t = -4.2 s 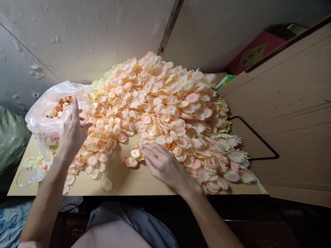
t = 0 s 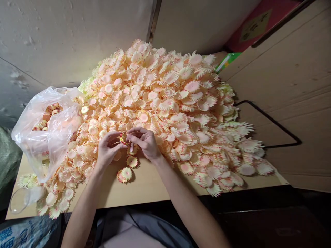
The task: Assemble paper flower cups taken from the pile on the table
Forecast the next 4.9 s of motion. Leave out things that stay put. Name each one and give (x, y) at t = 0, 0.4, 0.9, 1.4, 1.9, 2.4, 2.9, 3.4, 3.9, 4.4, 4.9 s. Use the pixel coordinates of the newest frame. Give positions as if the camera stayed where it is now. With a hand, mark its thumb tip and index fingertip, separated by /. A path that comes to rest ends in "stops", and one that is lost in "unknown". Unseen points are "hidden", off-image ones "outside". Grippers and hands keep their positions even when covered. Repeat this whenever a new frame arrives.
left hand: (126, 146)/(121, 134) (123, 140)/(122, 134) (123, 141)/(122, 137) (126, 147)/(122, 135) (127, 149)/(125, 138) (127, 147)/(125, 138) (127, 147)/(126, 138) (120, 143)/(121, 136) (118, 140)/(121, 139) (121, 140)/(120, 139) (122, 141)/(120, 139)
right hand: (128, 136)/(128, 135) (134, 131)/(133, 133) (131, 133)/(131, 134) (128, 138)/(128, 135) (127, 142)/(128, 138) (127, 143)/(128, 140) (127, 144)/(128, 140) (128, 141)/(131, 137) (125, 142)/(130, 138) (124, 143)/(126, 139) (123, 144)/(126, 138)

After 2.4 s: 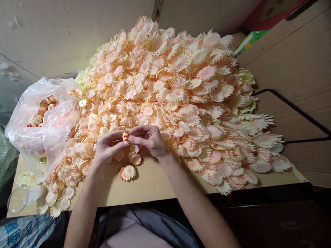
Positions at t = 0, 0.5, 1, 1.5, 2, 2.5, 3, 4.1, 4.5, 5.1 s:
left hand: (129, 144)/(127, 134) (129, 144)/(128, 134) (122, 139)/(123, 132) (119, 136)/(122, 135) (123, 136)/(121, 135) (124, 137)/(122, 135) (124, 138)/(122, 136) (125, 140)/(125, 139) (125, 142)/(127, 142) (122, 142)/(127, 142)

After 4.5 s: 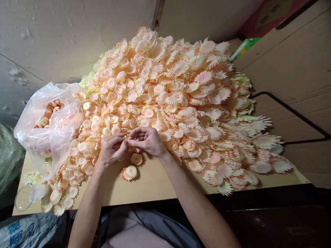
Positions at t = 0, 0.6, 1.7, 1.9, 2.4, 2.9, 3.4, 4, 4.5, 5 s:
small stack of red-tipped paper flower cups: (126, 140) (127, 140) (124, 135) (125, 135) (124, 134) (103, 129) (111, 130) (116, 133) (122, 133) (124, 134)
left hand: (127, 142)/(129, 143) (125, 142)/(129, 143) (119, 137)/(120, 133) (121, 137)/(125, 138) (125, 138)/(126, 137) (106, 132)/(106, 133) (113, 133)/(110, 131) (116, 134)/(118, 127) (124, 140)/(120, 131) (125, 143)/(119, 127)
right hand: (127, 144)/(130, 138) (127, 142)/(131, 139) (131, 135)/(132, 133) (129, 137)/(130, 134) (128, 136)/(134, 130) (145, 121)/(147, 117) (136, 127)/(144, 122) (122, 135)/(122, 128) (126, 139)/(127, 129) (135, 124)/(131, 127)

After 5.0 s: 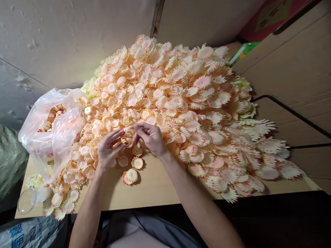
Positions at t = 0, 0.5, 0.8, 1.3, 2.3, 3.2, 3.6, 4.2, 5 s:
small stack of red-tipped paper flower cups: (125, 138) (122, 138) (125, 139) (126, 140) (118, 135) (126, 140) (120, 141) (123, 139) (124, 140)
left hand: (126, 147)/(119, 131) (126, 144)/(124, 135) (128, 146)/(125, 134) (129, 146)/(127, 135) (118, 138)/(116, 131) (130, 148)/(127, 136) (125, 144)/(121, 137) (127, 147)/(123, 135) (128, 148)/(124, 135)
right hand: (135, 128)/(131, 131) (134, 128)/(133, 137) (129, 137)/(130, 137) (129, 140)/(129, 137) (133, 136)/(133, 135) (129, 141)/(129, 136) (141, 128)/(141, 127) (132, 136)/(134, 133) (129, 143)/(129, 137)

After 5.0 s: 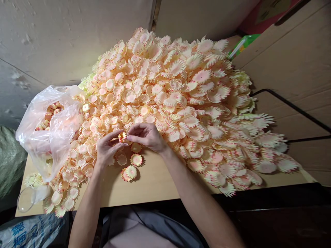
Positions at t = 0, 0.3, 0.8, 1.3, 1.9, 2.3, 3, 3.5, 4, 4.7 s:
left hand: (126, 145)/(123, 132) (127, 145)/(123, 132) (131, 148)/(127, 136) (129, 145)/(122, 138) (129, 146)/(120, 133) (124, 137)/(122, 137) (114, 133)/(113, 138) (116, 134)/(114, 136) (121, 135)/(114, 129) (122, 136)/(117, 133)
right hand: (127, 139)/(128, 134) (128, 138)/(129, 134) (128, 138)/(133, 133) (129, 137)/(134, 133) (129, 138)/(133, 135) (126, 140)/(131, 137) (130, 138)/(135, 135) (126, 137)/(128, 133) (125, 139)/(126, 129) (132, 139)/(135, 131)

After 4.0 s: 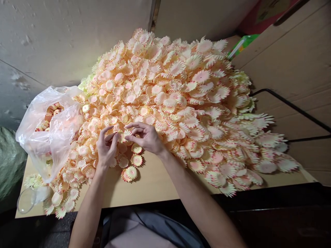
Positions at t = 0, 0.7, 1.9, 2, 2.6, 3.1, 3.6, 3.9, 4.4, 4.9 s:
left hand: (121, 135)/(114, 130) (122, 137)/(117, 134) (120, 135)/(118, 131) (122, 137)/(120, 133) (127, 143)/(125, 132) (128, 144)/(125, 133) stops
right hand: (126, 139)/(126, 129) (133, 140)/(135, 132) (135, 126)/(134, 129) (130, 134)/(130, 136) (129, 140)/(128, 141) (129, 139)/(128, 141) (129, 140)/(129, 140) (128, 144)/(128, 141) (129, 145)/(129, 142) (129, 143)/(129, 144)

